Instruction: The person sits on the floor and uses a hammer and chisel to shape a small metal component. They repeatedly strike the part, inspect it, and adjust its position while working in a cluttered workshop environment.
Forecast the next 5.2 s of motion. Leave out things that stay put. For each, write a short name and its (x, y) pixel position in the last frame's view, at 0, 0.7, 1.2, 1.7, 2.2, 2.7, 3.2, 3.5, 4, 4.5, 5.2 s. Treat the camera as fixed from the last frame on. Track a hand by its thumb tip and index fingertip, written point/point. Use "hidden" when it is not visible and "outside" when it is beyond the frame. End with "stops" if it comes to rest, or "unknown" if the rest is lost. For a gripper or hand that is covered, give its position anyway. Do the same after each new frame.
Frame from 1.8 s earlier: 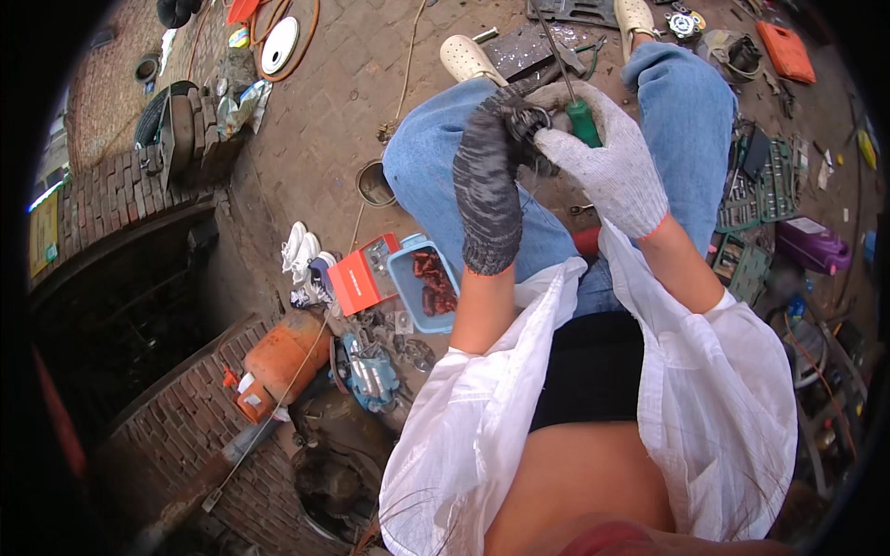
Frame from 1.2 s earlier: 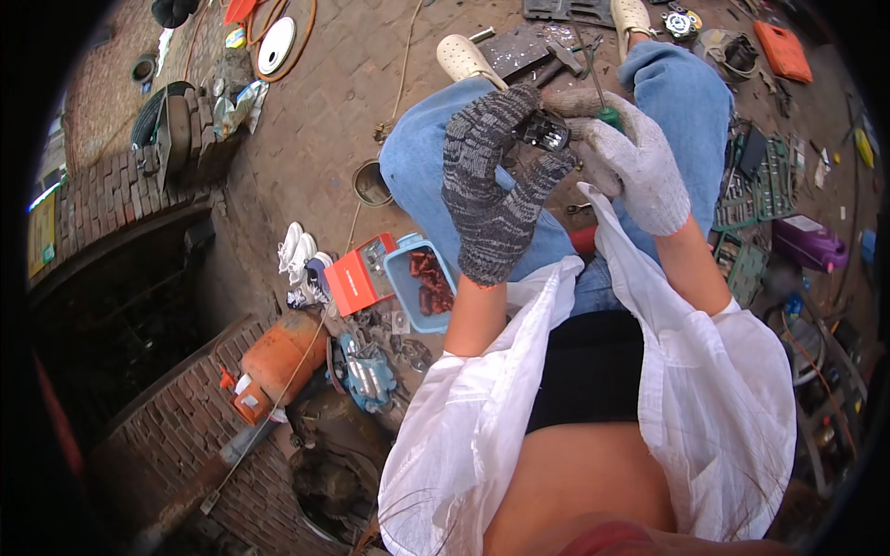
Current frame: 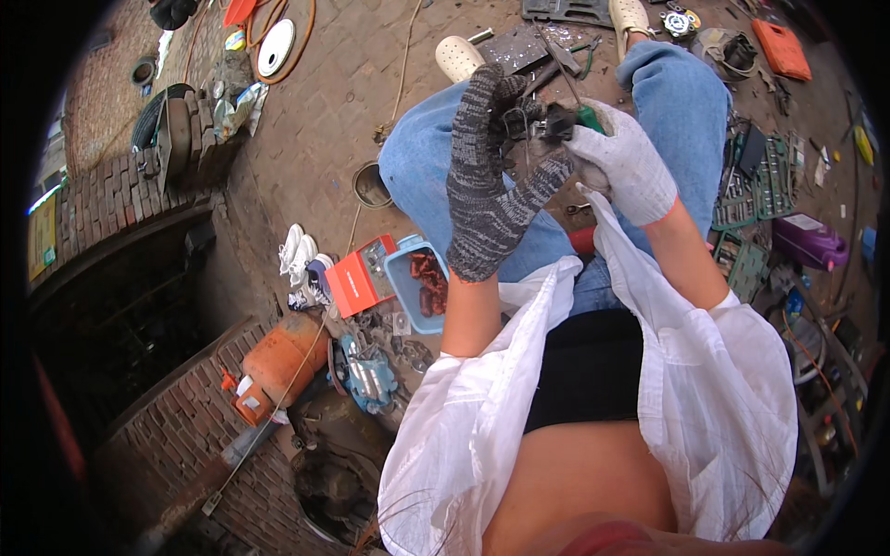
small dark metal component: (542, 124) (539, 125) (547, 115) (502, 86) (512, 54) (517, 50) (517, 50) (517, 50) (517, 50) (517, 50) (531, 97)
green-handled screwdriver: (581, 108) (589, 101) (588, 102) (601, 107) (597, 100) (597, 100) (597, 100) (597, 100) (597, 100) hidden hidden
short sledge hammer: (549, 71) (549, 71) (549, 71) (549, 71) (549, 71) (557, 72) (568, 80) (549, 23) (525, 56) (575, 70) (593, 98)
left hand: (563, 161)/(500, 83) (545, 142)/(522, 111) (553, 134)/(534, 102) (523, 92)/(510, 88) (516, 67)/(505, 65) (527, 78)/(507, 75) (590, 148)/(580, 146) (589, 119)/(578, 110) (587, 137)/(571, 129) (567, 125)/(569, 119) (544, 99)/(539, 106)
right hand: (566, 135)/(552, 125) (574, 121)/(568, 118) (571, 107)/(570, 107) (593, 115)/(600, 116) (556, 102)/(566, 103) (544, 88)/(541, 94) (589, 78)/(576, 100) (559, 43)/(564, 70) (530, 62)/(550, 84) (584, 75)/(597, 102) (603, 106)/(609, 137)

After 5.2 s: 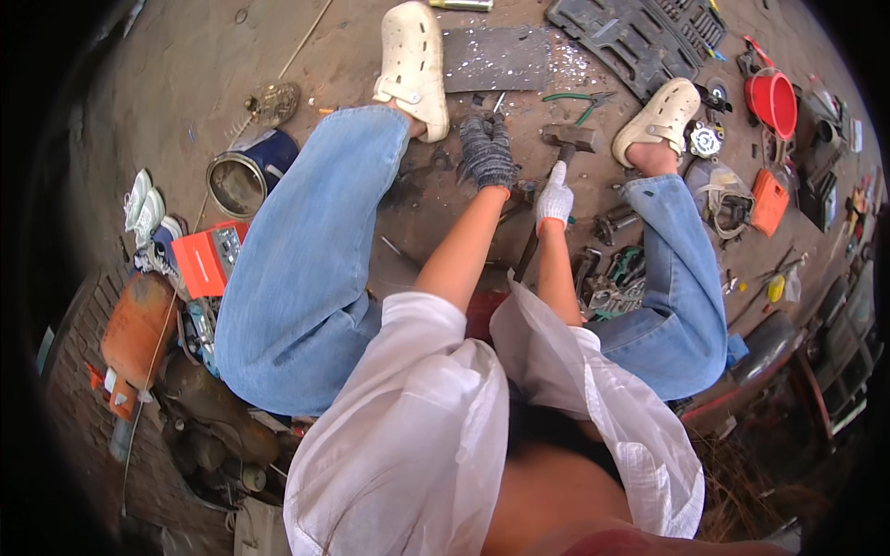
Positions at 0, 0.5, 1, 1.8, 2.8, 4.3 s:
small dark metal component: (487, 125) (510, 62) (511, 66) hidden (488, 71) outside
short sledge hammer: (560, 164) (557, 163) (593, 115) (541, 93) (541, 88) (569, 115)
left hand: (498, 120)/(486, 122) (513, 71)/(495, 57) (452, 74)/(449, 66) (467, 161)/(450, 155) (477, 73)/(463, 58) outside
right hand: (561, 164)/(545, 189) (553, 162)/(536, 180) (573, 132)/(560, 142) (541, 92)/(538, 120) (533, 91)/(536, 115) (583, 105)/(573, 122)

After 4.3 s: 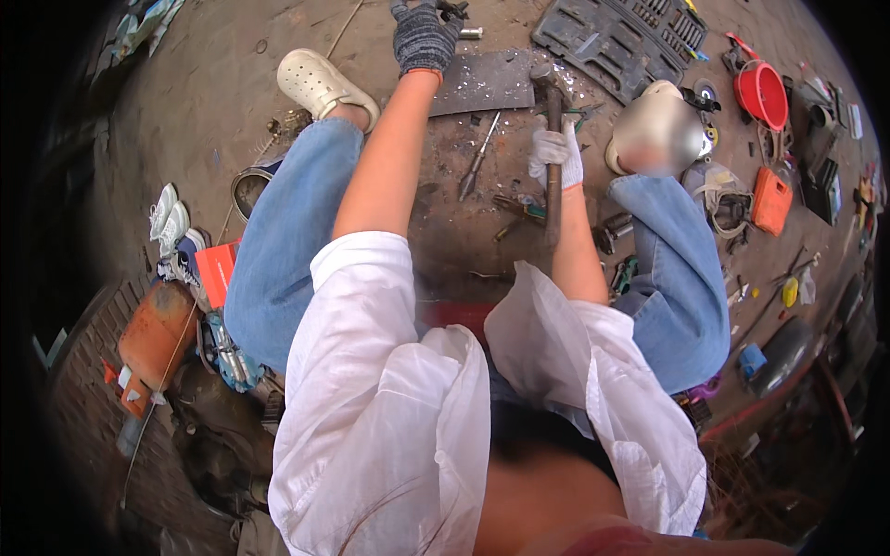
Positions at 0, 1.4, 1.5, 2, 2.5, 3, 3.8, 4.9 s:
small dark metal component: (451, 10) (380, 103) (380, 103) (380, 103) (380, 103) (380, 103) (380, 103) hidden
short sledge hammer: (553, 128) (529, 92) (544, 92) (508, 118) (499, 126) (553, 86) (521, 132) (474, 124)
left hand: (463, 23)/(447, 14) (411, 118)/(407, 114) (412, 121)/(408, 116) (419, 120)/(415, 114) (425, 117)/(423, 112) (425, 124)/(420, 120) (416, 123)/(415, 120) (415, 127)/(415, 124)
right hand: (571, 119)/(561, 135) (523, 120)/(519, 142) (527, 122)/(529, 135) (510, 134)/(510, 161) (494, 138)/(503, 155) (531, 119)/(525, 138) (499, 156)/(500, 170) (476, 142)/(485, 170)

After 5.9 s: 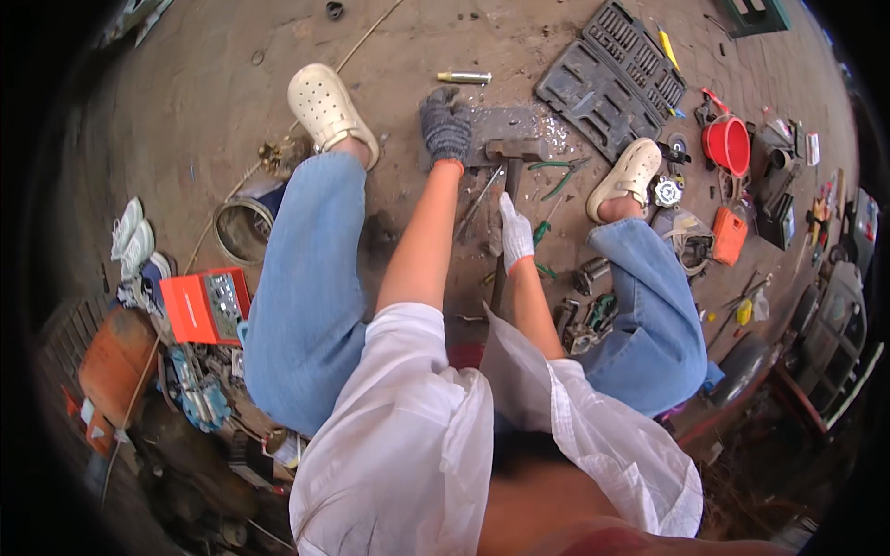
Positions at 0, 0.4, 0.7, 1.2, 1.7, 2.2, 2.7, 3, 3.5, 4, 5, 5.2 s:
small dark metal component: hidden hidden hidden (570, 109) (638, 429) (607, 494) (617, 493) (610, 493) (618, 504) (637, 503) (636, 507) (646, 505)
short sledge hammer: (512, 183) (506, 175) (515, 169) (549, 177) stops
left hand: (461, 105)/(453, 92) (501, 17)/outside (484, 5)/outside (507, 102)/(523, 92) (550, 325)/(563, 295) (557, 400)/(554, 378) (572, 418)/(571, 406) (560, 438)/(557, 435) (568, 444)/(561, 428) (588, 424)/(595, 382) (561, 410)/(576, 407) (549, 391)/(573, 390)
right hand: (506, 196)/(495, 217) (486, 179)/(483, 198) (499, 163)/(485, 183) (560, 144)/(571, 130) (608, 340)/(596, 312) (601, 391)/(587, 367) (605, 402)/(579, 361) (586, 413)/(574, 376) (599, 418)/(594, 389) (622, 389)/(610, 369) (627, 382)/(607, 356) (629, 385)/(613, 352)

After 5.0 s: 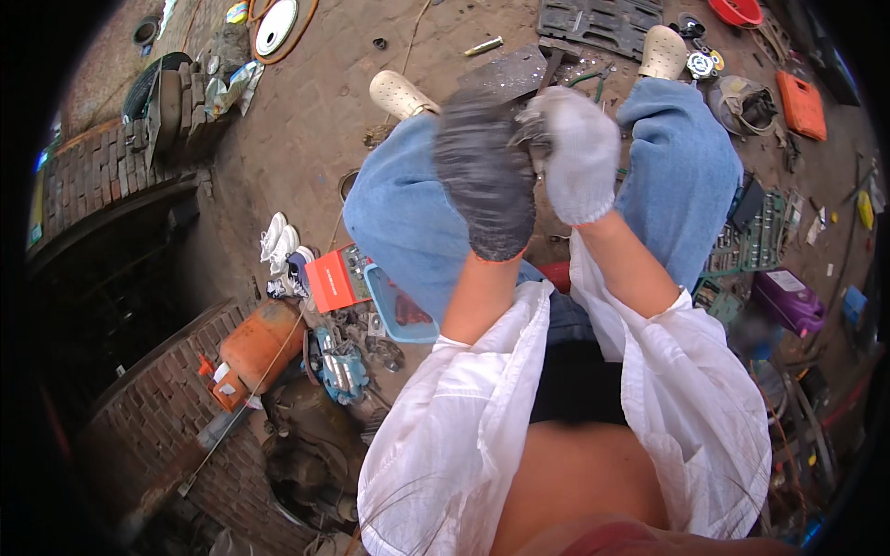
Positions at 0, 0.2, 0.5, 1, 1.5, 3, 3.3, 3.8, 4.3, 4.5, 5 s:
small dark metal component: (530, 128) (536, 119) (538, 113) (534, 121) (524, 125) (524, 141) (523, 138) (525, 126) (508, 127) (512, 134) (510, 121)
left hand: (478, 115)/(485, 107) (446, 93)/(474, 95) (511, 115)/(504, 86) (508, 130)/(496, 102) (478, 141)/(488, 113) (498, 140)/(502, 137) (498, 128)/(512, 124) (507, 132)/(502, 119) (518, 143)/(495, 122) (524, 154)/(504, 138) (499, 151)/(495, 131)
right hand: (558, 101)/(540, 97) (561, 102)/(548, 95) (560, 95)/(551, 93) (552, 109)/(530, 113) (533, 119)/(522, 121) (524, 119)/(541, 110) (522, 124)/(538, 111) (531, 105)/(535, 92) (522, 111)/(521, 109) (525, 122)/(509, 107) (520, 118)/(512, 106)

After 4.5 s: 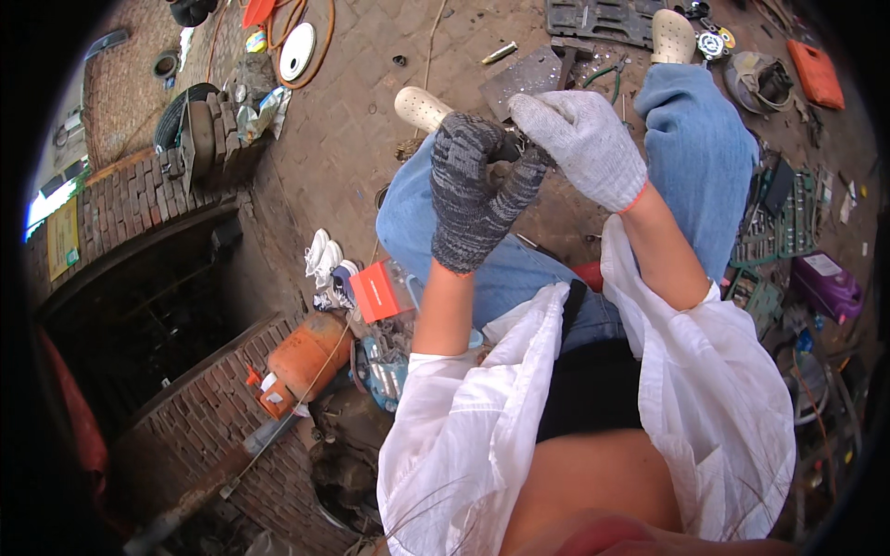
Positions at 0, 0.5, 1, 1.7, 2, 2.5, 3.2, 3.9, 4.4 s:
small dark metal component: (517, 142) (515, 129) (526, 135) (517, 148) (489, 147) (506, 159) (519, 107) (512, 87) (534, 76)
left hand: (533, 159)/(509, 147) (508, 159)/(500, 141) (506, 129)/(522, 142) (491, 140)/(510, 145) (455, 153)/(476, 147) (518, 180)/(493, 162) (534, 137)/(520, 118) (507, 104)/(503, 98) (534, 119)/(527, 110)
right hand: (527, 128)/(510, 115) (523, 124)/(515, 113) (524, 123)/(528, 113) (517, 139)/(525, 139) (494, 129)/(501, 151) (520, 162)/(490, 127) (548, 82)/(545, 138) (542, 78)/(577, 122) (558, 67)/(575, 111)

